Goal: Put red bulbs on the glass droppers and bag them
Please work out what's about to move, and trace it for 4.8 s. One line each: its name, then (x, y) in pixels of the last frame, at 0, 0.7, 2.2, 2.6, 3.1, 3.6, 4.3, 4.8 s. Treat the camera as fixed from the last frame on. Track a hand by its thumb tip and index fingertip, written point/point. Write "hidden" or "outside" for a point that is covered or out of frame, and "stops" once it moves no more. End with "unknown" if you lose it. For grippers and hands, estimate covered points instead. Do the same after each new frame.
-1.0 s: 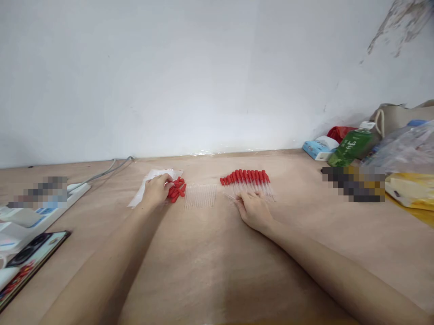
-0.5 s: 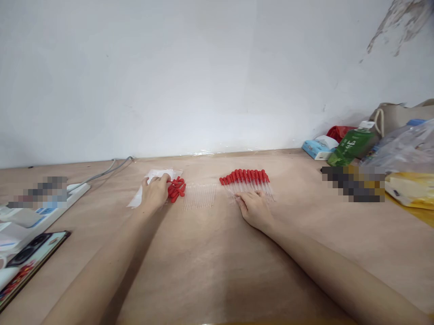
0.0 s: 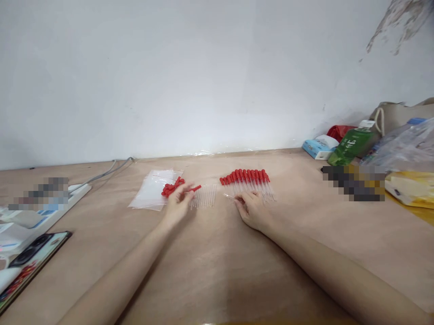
red rubber bulb: (195, 189) (210, 206) (215, 213) (233, 175) hidden hidden hidden hidden
clear glass dropper tube: (231, 198) (225, 207) (227, 213) (240, 185) hidden hidden hidden hidden
clear glass dropper tube: hidden hidden hidden hidden hidden (215, 195) (234, 189) (240, 194)
left hand: (192, 190)/(193, 184) (213, 210)/(213, 205) (215, 215)/(215, 209) (208, 212)/(207, 216) (199, 204)/(195, 205) (190, 200)/(189, 199) (205, 200)/(203, 200) (182, 182)/(180, 179)
right hand: (238, 201)/(235, 202) (233, 209)/(231, 211) (233, 211)/(232, 214) (237, 182)/(239, 189) (223, 190)/(227, 193) (217, 193)/(222, 198) (237, 192)/(240, 195) (244, 199)/(246, 201)

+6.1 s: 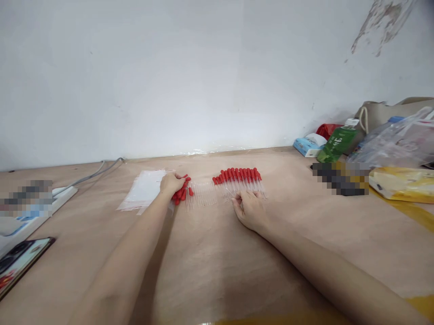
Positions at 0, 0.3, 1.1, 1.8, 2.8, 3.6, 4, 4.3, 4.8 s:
red rubber bulb: (184, 177) (188, 180) (205, 209) (204, 217) (209, 210) (218, 178) hidden hidden hidden
clear glass dropper tube: (233, 197) (232, 197) (220, 209) (217, 215) (221, 213) (222, 187) hidden hidden hidden
red rubber bulb: (191, 192) (191, 192) (191, 192) (191, 192) (191, 192) (191, 192) (189, 191) (189, 189) (207, 216)
clear glass dropper tube: hidden hidden hidden hidden hidden hidden hidden (211, 191) (225, 197)
left hand: (185, 179)/(182, 181) (187, 186)/(185, 185) (204, 215)/(205, 208) (208, 220)/(212, 216) (207, 216)/(206, 202) (206, 218)/(208, 218) (194, 192)/(187, 193) (192, 191)/(188, 192) (210, 218)/(212, 213)
right hand: (235, 200)/(236, 201) (235, 199)/(234, 201) (227, 213)/(222, 212) (227, 216)/(221, 219) (225, 213)/(225, 217) (218, 185)/(224, 190) (213, 192)/(219, 196) (213, 191)/(217, 195) (229, 202)/(225, 200)

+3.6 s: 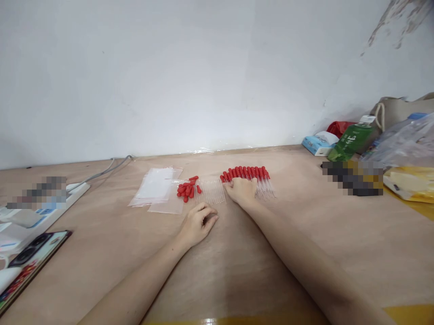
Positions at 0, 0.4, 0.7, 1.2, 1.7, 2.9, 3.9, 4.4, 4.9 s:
red rubber bulb: (199, 190) (197, 189) (198, 187) (216, 213) (211, 208) (216, 218) (228, 171) hidden hidden
clear glass dropper tube: hidden hidden (219, 188) (234, 195) (226, 210) (228, 217) (234, 182) hidden hidden
left hand: (215, 215)/(217, 215) (202, 189)/(196, 190) (201, 188)/(196, 190) (219, 215)/(220, 211) (215, 210)/(216, 209) (222, 220)/(224, 220) (188, 194)/(186, 188) (186, 180)/(186, 179) (195, 179)/(197, 178)
right hand: (226, 183)/(232, 188) (221, 189)/(226, 193) (221, 189)/(225, 193) (238, 200)/(234, 198) (236, 213)/(230, 212) (234, 216)/(232, 221) (232, 180)/(234, 188) (222, 187)/(226, 191) (219, 189)/(223, 193)

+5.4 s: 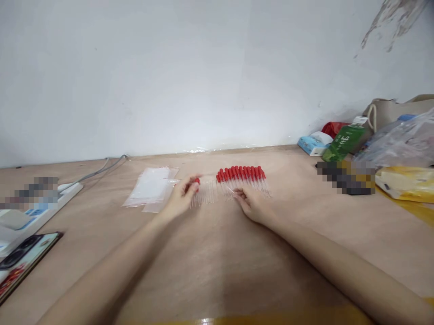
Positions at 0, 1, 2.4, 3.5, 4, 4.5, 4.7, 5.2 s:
red rubber bulb: (196, 181) (210, 209) hidden hidden hidden hidden hidden hidden
clear glass dropper tube: (232, 190) (223, 209) (253, 185) hidden hidden hidden hidden hidden
red rubber bulb: hidden hidden hidden hidden hidden hidden (191, 178) (209, 208)
clear glass dropper tube: hidden hidden hidden (214, 190) (230, 198) (229, 205) stops
left hand: (199, 183)/(201, 175) (215, 212)/(214, 206) (214, 215)/(215, 210) (216, 217)/(217, 216) (208, 202)/(204, 200) (194, 179)/(186, 179) (195, 178)/(189, 181) (209, 209)/(213, 202)
right hand: (236, 195)/(233, 193) (231, 215)/(229, 215) (252, 187)/(253, 194) (217, 191)/(219, 192) (234, 200)/(236, 201) (244, 206)/(234, 204) stops

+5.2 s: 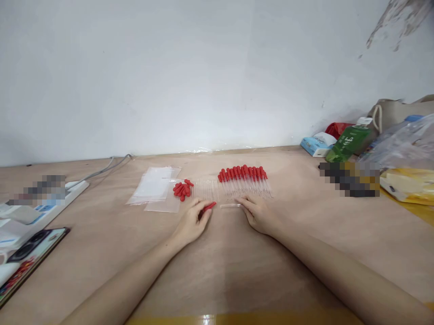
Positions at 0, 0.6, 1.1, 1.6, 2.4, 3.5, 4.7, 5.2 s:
red rubber bulb: (210, 207) (209, 208) (212, 216) (213, 221) (253, 170) hidden hidden hidden
clear glass dropper tube: (230, 205) (225, 207) (226, 215) (226, 219) (259, 181) hidden hidden hidden
red rubber bulb: hidden hidden hidden hidden hidden (181, 184) (200, 199) (211, 209)
clear glass dropper tube: hidden hidden hidden hidden hidden (215, 192) (235, 199) (225, 209)
left hand: (210, 208)/(214, 201) (213, 212)/(214, 209) (216, 219)/(220, 218) (219, 223)/(222, 222) (213, 215)/(214, 213) (189, 182)/(188, 185) (199, 204)/(203, 198) (213, 212)/(217, 210)
right hand: (243, 207)/(234, 203) (237, 213)/(228, 209) (236, 215)/(232, 217) (233, 217)/(231, 222) (258, 178)/(260, 184) (220, 190)/(222, 193) (246, 204)/(238, 201) (237, 211)/(231, 211)

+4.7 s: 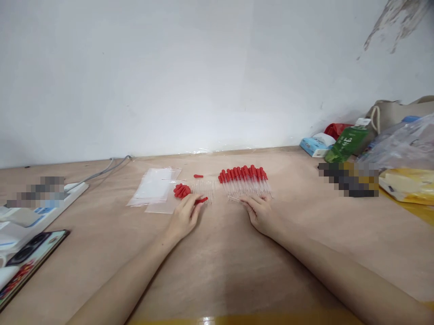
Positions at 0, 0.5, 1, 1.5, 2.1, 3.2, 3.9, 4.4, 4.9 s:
red rubber bulb: (201, 200) (212, 210) (213, 217) (214, 222) (231, 187) hidden hidden hidden hidden
clear glass dropper tube: (236, 200) (226, 210) (227, 215) (227, 219) (242, 196) hidden hidden hidden hidden
red rubber bulb: (198, 176) (198, 176) (198, 176) (198, 176) (198, 176) (198, 176) (202, 176) (219, 205) (223, 214)
clear glass dropper tube: hidden hidden hidden hidden hidden (213, 192) (243, 195) (239, 201) (232, 213)
left hand: (201, 205)/(205, 199) (214, 213)/(218, 211) (218, 218)/(220, 219) (221, 224)/(222, 225) (214, 216)/(213, 203) (213, 212)/(211, 202) (202, 180)/(200, 179) (216, 205)/(215, 203) (221, 218)/(223, 216)
right hand: (247, 205)/(239, 202) (238, 212)/(232, 211) (238, 215)/(229, 215) (237, 218)/(228, 220) (248, 200)/(244, 201) (216, 190)/(219, 193) (249, 205)/(244, 195) (248, 206)/(243, 205) (242, 215)/(240, 216)

